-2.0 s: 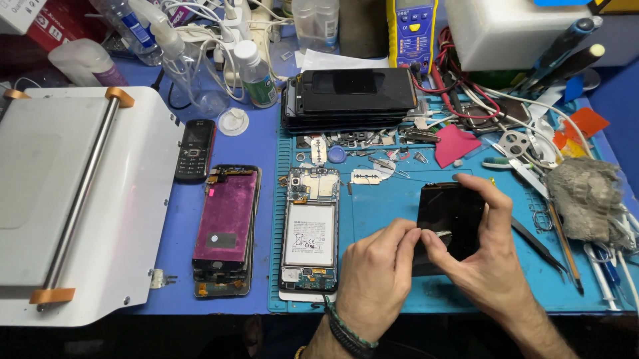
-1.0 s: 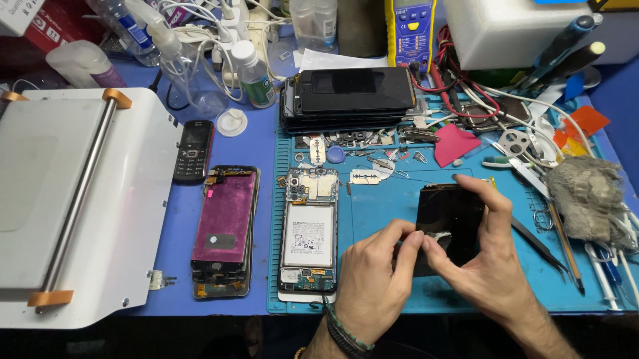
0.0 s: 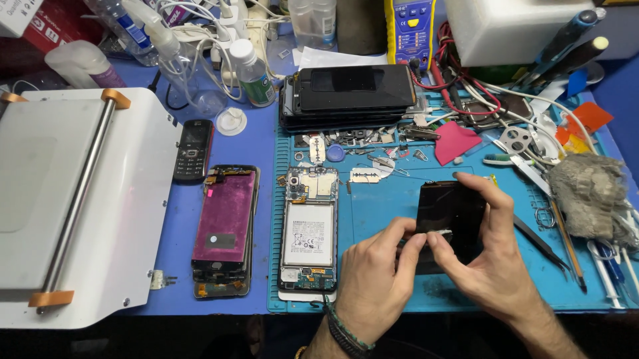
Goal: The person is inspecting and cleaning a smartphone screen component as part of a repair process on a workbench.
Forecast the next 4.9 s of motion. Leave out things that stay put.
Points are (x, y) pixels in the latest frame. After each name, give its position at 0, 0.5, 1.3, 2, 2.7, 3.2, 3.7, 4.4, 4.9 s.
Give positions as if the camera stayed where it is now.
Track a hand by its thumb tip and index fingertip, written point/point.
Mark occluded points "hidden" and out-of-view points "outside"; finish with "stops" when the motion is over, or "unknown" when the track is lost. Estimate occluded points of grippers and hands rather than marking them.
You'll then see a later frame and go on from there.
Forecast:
right hand: (433, 240)/(462, 175) (432, 239)/(460, 175) (434, 237)/(459, 175) (441, 232)/(460, 178) (445, 238)/(458, 178) (443, 242)/(459, 180) (440, 235)/(458, 178) (443, 241)/(456, 180) (417, 268)/(462, 177)

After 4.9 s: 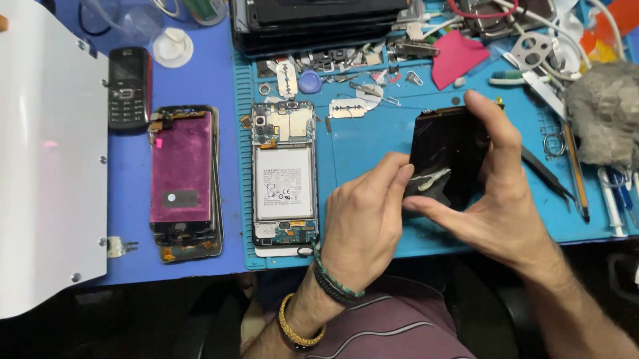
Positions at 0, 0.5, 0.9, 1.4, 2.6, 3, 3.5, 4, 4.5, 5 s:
right hand: (410, 210)/(473, 98) (429, 199)/(466, 103) (474, 179)/(466, 106) (439, 193)/(458, 107) (454, 194)/(467, 109) (487, 168)/(467, 110) (476, 180)/(468, 112) (511, 160)/(480, 113) (505, 154)/(474, 109) (489, 159)/(470, 108)

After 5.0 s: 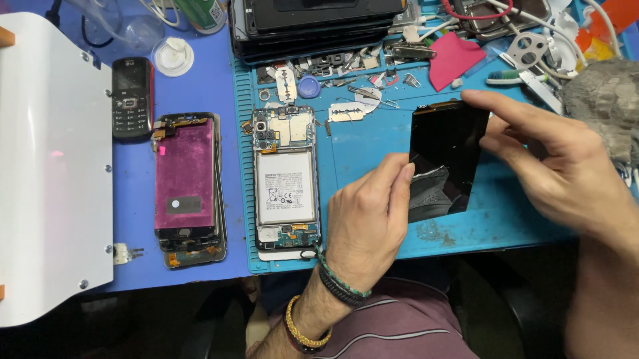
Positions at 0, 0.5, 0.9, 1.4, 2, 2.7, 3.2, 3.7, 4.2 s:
black smartphone screen panel: (445, 162) (445, 162) (436, 159) (408, 143) (428, 161) (428, 158) (427, 164) stops
left hand: (406, 174)/(409, 165) (407, 175)/(413, 166) (391, 166)/(398, 151) (370, 165)/(365, 130) (387, 185)/(387, 150) (390, 185)/(392, 155) (418, 174)/(399, 144) (419, 178)/(406, 146) (422, 181)/(404, 155)
right hand: (490, 149)/(471, 98) (491, 150)/(468, 97) (486, 152)/(479, 99) (440, 152)/(432, 80) (450, 170)/(470, 103) (429, 168)/(468, 101) (430, 190)/(465, 106) (431, 180)/(461, 102) (439, 181)/(465, 107)

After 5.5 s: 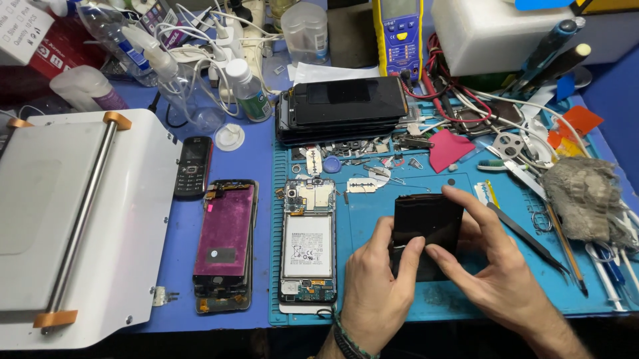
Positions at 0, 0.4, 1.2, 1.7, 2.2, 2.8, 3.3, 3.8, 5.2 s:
left hand: (417, 244)/(408, 231) (422, 256)/(410, 231) (424, 257)/(408, 234) (423, 246)/(409, 233) (424, 265)/(395, 218) (416, 251)/(401, 227) (414, 249)/(401, 224) (409, 252)/(403, 226) (405, 247)/(399, 228)
right hand: (432, 259)/(447, 190) (433, 252)/(450, 189) (435, 253)/(449, 192) (436, 263)/(449, 193) (430, 251)/(451, 187) (436, 259)/(450, 191) (429, 259)/(446, 190) (425, 248)/(446, 188) (421, 259)/(443, 190)

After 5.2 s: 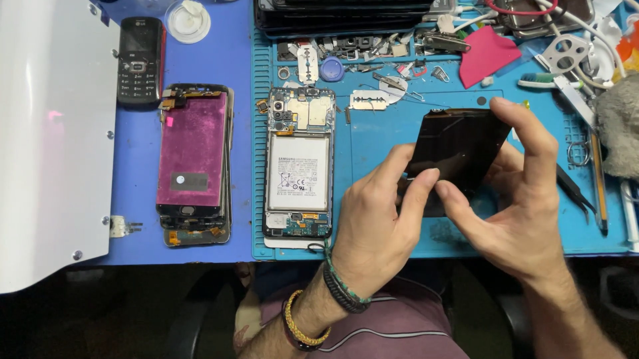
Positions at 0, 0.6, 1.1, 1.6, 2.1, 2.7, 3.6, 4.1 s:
left hand: (430, 181)/(426, 156) (428, 177)/(428, 153) (430, 193)/(427, 148) (422, 174)/(426, 159) (429, 203)/(425, 145) (428, 186)/(421, 152) (415, 175)/(426, 147) (417, 175)/(426, 146)
right hand: (442, 194)/(499, 105) (439, 191)/(495, 105) (447, 181)/(499, 105) (443, 200)/(499, 106) (438, 183)/(497, 104) (484, 153)/(503, 103) (432, 188)/(496, 103) (434, 184)/(493, 101)

